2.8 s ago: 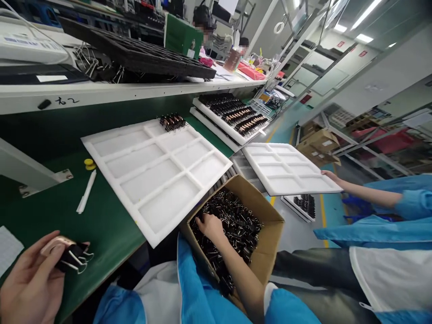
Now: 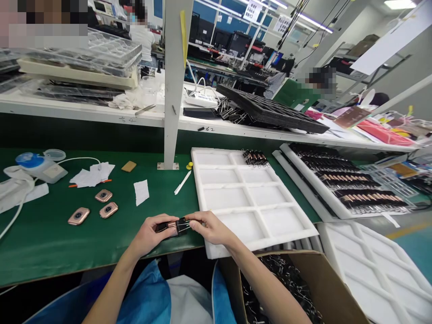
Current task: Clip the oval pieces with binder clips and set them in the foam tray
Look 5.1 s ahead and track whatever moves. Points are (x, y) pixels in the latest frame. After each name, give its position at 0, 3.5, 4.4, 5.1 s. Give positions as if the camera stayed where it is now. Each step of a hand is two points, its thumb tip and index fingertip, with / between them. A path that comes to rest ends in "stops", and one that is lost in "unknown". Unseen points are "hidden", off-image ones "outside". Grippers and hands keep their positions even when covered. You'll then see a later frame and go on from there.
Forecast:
rose-gold oval piece: (108, 210) (173, 214) (161, 214) (166, 214)
black binder clip: hidden (308, 269) (179, 217) (176, 214)
left hand: (176, 228)/(180, 220) (176, 216)/(173, 209) (163, 214)/(162, 206) (170, 214)/(168, 207)
right hand: (189, 221)/(181, 223) (314, 265)/(310, 278) (186, 212)/(182, 215) (184, 214)/(177, 212)

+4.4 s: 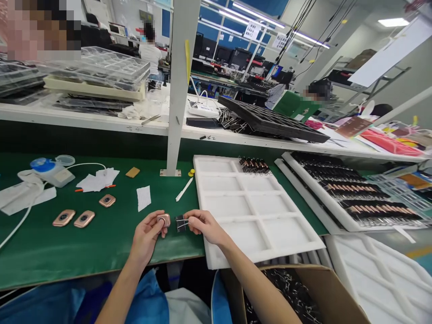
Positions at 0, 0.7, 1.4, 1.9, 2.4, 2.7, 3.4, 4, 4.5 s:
rose-gold oval piece: (163, 220) (168, 220) (161, 220) (161, 219) (162, 219) (166, 222) (168, 222) (170, 231) (168, 231)
black binder clip: (181, 223) (177, 220) (166, 232) (162, 231) (161, 232) (164, 235) (161, 230) stops
black binder clip: hidden hidden hidden hidden (312, 302) (279, 253) (183, 223) (179, 227) (178, 228)
left hand: (165, 220)/(165, 212) (172, 220)/(170, 213) (163, 218)/(163, 217) (165, 218)/(165, 216) (165, 218)/(166, 216) (170, 220)/(171, 218) (170, 222)/(168, 215) (170, 231)/(172, 223) (171, 230)/(173, 224)
right hand: (188, 218)/(183, 222) (185, 221)/(178, 218) (271, 281)/(272, 284) (252, 286)/(252, 287) (312, 289)/(311, 293) (285, 258)/(274, 258) (187, 215)/(187, 220) (186, 220)/(178, 222) (185, 222)/(178, 223)

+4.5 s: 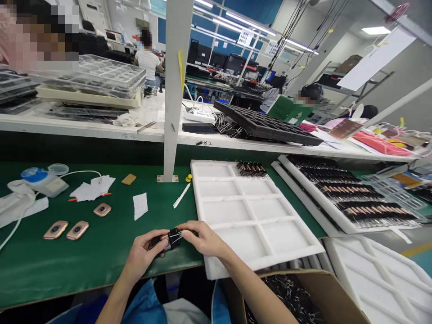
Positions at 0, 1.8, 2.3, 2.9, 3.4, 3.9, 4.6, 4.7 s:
rose-gold oval piece: (102, 210) (166, 227) (171, 235) (171, 237) (167, 231) (157, 224) stops
black binder clip: hidden hidden hidden (301, 293) (216, 219) (173, 211) (170, 219) (170, 220)
left hand: (168, 240)/(170, 233) (176, 228)/(170, 224) (179, 238)/(178, 234) (177, 238)/(178, 234) (172, 233)/(171, 226) (161, 225)/(158, 218) (159, 227)/(157, 220) (158, 227)/(156, 220)

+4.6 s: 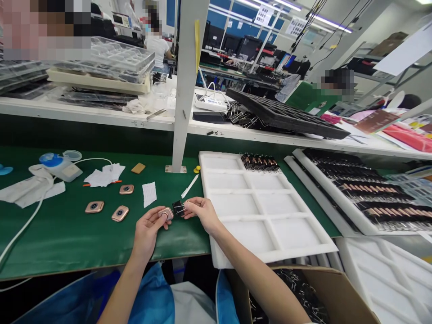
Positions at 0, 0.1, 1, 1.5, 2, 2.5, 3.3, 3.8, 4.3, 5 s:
rose-gold oval piece: (165, 213) (165, 214) (164, 215) (175, 215) (179, 219) (179, 219) (180, 221) (177, 219) stops
black binder clip: (178, 208) (178, 208) (174, 216) (175, 228) (174, 230) (174, 230) (171, 227) (170, 228) stops
black binder clip: hidden hidden hidden hidden hidden hidden (239, 207) (199, 202) (190, 206) (187, 205)
left hand: (167, 215)/(165, 208) (166, 215)/(164, 208) (168, 217)/(164, 204) (181, 217)/(175, 207) (182, 220)/(177, 211) (182, 220)/(178, 211) (183, 220)/(179, 212) (178, 219)/(176, 211) (175, 216)/(173, 209) (176, 219)/(174, 210)
right hand: (183, 203)/(184, 205) (183, 203)/(183, 206) (205, 219)/(207, 208) (247, 285)/(246, 279) (249, 301)/(246, 304) (261, 287)/(256, 293) (242, 182)/(223, 196) (197, 189)/(188, 193) (193, 200)/(188, 194) (191, 204)/(194, 200)

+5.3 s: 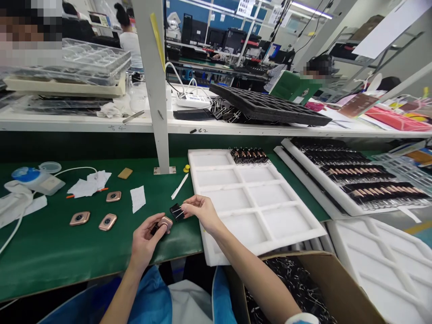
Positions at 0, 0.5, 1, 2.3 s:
rose-gold oval piece: (165, 223) (169, 227) (169, 227) (233, 161)
black binder clip: (156, 230) (159, 232) (158, 233) (231, 165)
black binder clip: (177, 212) (178, 220) (179, 218) (231, 155)
rose-gold oval piece: (113, 196) (113, 196) (113, 196) (122, 190)
left hand: (166, 225)/(164, 215) (171, 228)/(169, 220) (170, 229)/(169, 221) (117, 191)/(110, 190)
right hand: (182, 206)/(186, 205) (181, 212)/(186, 210) (182, 210)/(187, 210) (233, 160)/(234, 161)

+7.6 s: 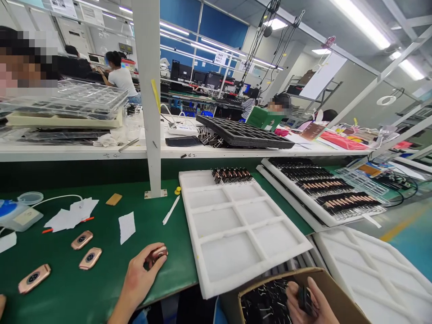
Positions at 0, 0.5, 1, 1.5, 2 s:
rose-gold oval piece: (159, 253) (151, 248) stops
black binder clip: hidden (176, 242) (166, 250) (163, 249) (162, 248)
left hand: (165, 254)/(164, 246) (155, 249)/(153, 238) (151, 250)/(150, 241) (154, 253)/(154, 244) (155, 253)/(153, 243)

